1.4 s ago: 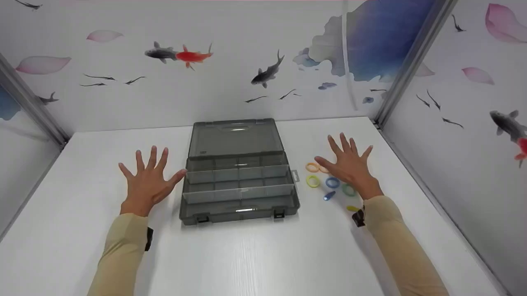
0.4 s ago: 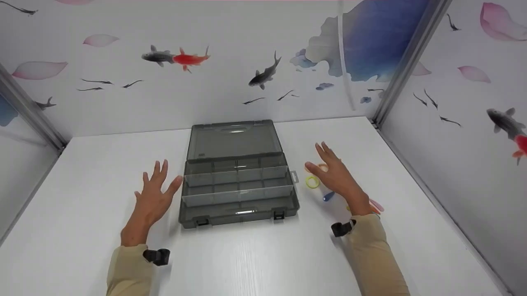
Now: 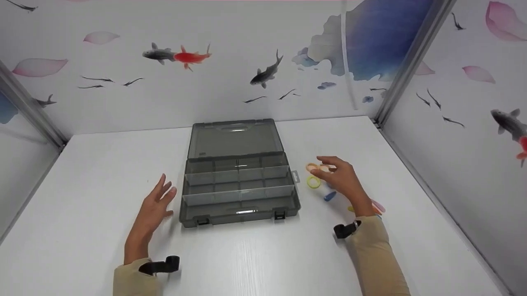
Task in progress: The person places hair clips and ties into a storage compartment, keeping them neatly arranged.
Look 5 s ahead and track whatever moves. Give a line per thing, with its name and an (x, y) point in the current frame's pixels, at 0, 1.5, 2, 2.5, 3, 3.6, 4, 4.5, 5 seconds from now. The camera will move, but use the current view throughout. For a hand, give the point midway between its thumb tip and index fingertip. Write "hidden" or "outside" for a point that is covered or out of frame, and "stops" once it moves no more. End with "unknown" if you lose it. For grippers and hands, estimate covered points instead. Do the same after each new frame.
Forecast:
yellow hair tie: (314, 183) (313, 179) (303, 160) (276, 147) (252, 144) (210, 153) (201, 162) (200, 173) (200, 178)
left hand: (176, 182) (189, 202) stops
right hand: (317, 165) (315, 179) (304, 162) (280, 150) (255, 146) (216, 155) (205, 163) (201, 165) (225, 159)

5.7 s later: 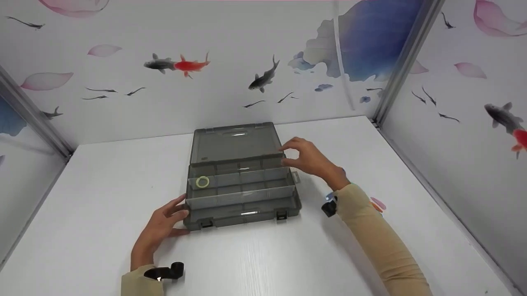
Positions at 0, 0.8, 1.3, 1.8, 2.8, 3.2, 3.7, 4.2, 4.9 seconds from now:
orange hair tie: (312, 168) (312, 168) (313, 167) (311, 160) (259, 137) (232, 144) (216, 164) (215, 178) (215, 178)
right hand: (284, 157) (316, 165) (316, 169) (315, 162) (265, 141) (239, 148) (222, 167) (221, 164) (259, 160)

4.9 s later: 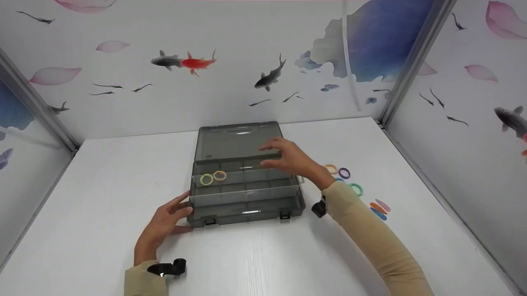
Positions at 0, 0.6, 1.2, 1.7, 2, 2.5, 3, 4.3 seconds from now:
orange hair tie: (331, 169) (331, 169) (331, 169) (331, 168) (331, 167) (326, 148) (295, 134) (232, 163)
right hand: (264, 159) (315, 160) (331, 160) (333, 169) (333, 169) (329, 151) (297, 137) (236, 166)

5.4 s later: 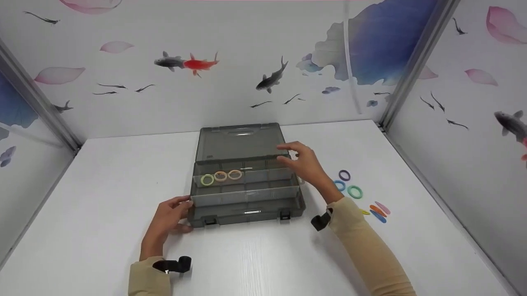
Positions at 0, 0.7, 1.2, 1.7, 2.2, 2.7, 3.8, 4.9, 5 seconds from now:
purple hair tie: (344, 175) (344, 175) (344, 175) (344, 175) (345, 174) (340, 161) (290, 138) (253, 158) (253, 159)
right hand: (281, 154) (330, 161) (346, 169) (347, 176) (347, 176) (342, 165) (292, 143) (256, 162) (256, 164)

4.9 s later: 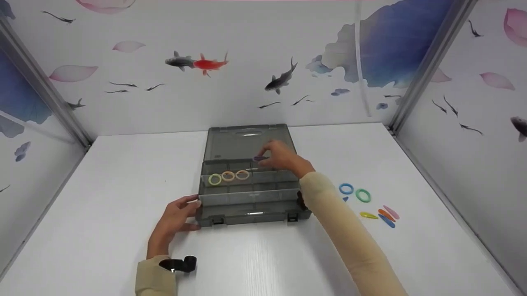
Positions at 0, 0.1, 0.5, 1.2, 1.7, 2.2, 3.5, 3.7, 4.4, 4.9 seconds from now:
purple hair tie: (261, 159) (260, 159) (259, 163) (257, 177) stops
blue hair tie: (346, 189) (346, 189) (346, 189) (346, 189) (346, 189) (346, 189) (341, 183) (339, 177) (304, 156) (279, 154)
right hand: (263, 163) (263, 164) (261, 166) (282, 165) (313, 172) (337, 180) (345, 185) (342, 179) (308, 159) (283, 158)

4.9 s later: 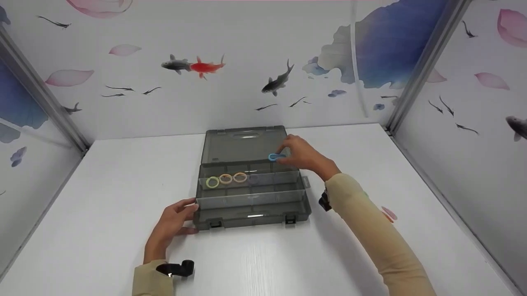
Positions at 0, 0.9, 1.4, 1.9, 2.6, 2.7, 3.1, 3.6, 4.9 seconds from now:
blue hair tie: (277, 156) (268, 178) stops
green hair tie: (361, 197) (361, 197) (361, 197) (361, 197) (361, 197) (361, 197) (361, 197) (362, 196) (309, 156)
right hand: (281, 160) (270, 165) (282, 164) (315, 166) (353, 184) (356, 186) (363, 194) (362, 196) (311, 159)

